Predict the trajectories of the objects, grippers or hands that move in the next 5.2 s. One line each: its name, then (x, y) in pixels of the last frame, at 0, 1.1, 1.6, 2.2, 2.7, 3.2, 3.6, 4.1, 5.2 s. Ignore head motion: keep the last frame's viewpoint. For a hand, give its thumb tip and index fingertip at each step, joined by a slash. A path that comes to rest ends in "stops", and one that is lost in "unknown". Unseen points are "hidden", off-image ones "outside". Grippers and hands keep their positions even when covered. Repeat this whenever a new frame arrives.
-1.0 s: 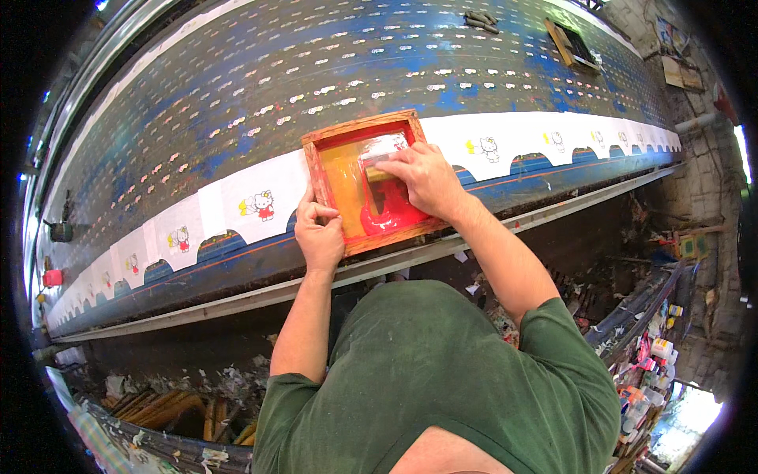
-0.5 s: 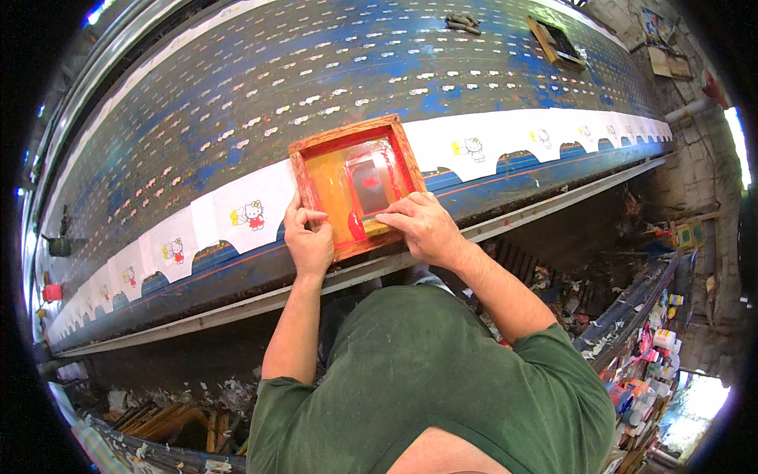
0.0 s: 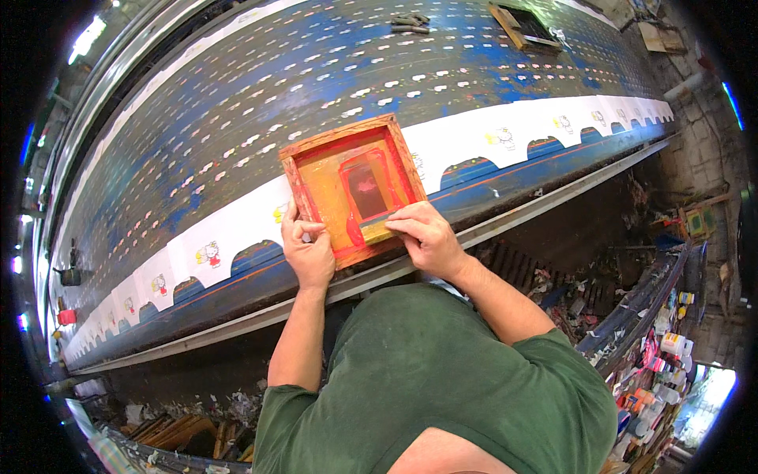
wooden screen-printing frame with red ink: (355, 192) (400, 181) (404, 179) (404, 180) (417, 173) (494, 150) (498, 148) (485, 151) (487, 153)
small wooden squeegee: (379, 230) (429, 212) (426, 189) (420, 195) (440, 209) (518, 183) (524, 179) (524, 173) (515, 178)
left hand: (322, 228)/(321, 230) (368, 217)/(365, 217) (371, 215)/(371, 217) (372, 212)/(373, 213) (378, 208)/(380, 208) (455, 180)/(459, 179) stops
right hand: (403, 234)/(392, 225) (448, 216)/(438, 206) (446, 187)/(432, 182) (440, 196)/(421, 188) (461, 214)/(453, 203) (532, 188)/(530, 179) (538, 183)/(536, 175) (537, 177)/(534, 169) (527, 179)/(514, 173)

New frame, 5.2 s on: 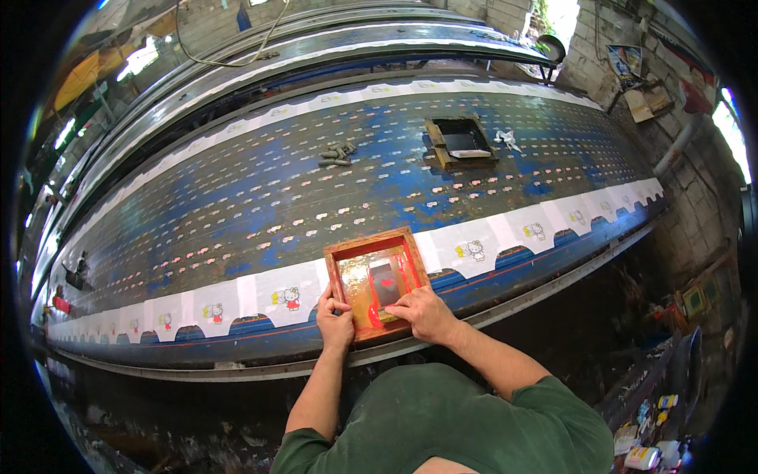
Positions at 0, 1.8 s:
wooden screen-printing frame with red ink: (380, 284) (471, 258)
small wooden squeegee: (391, 313) (490, 286)
left hand: (347, 309)/(346, 310) (434, 288)/(435, 287)
right hand: (406, 313)/(389, 308) (508, 288)/(501, 281)

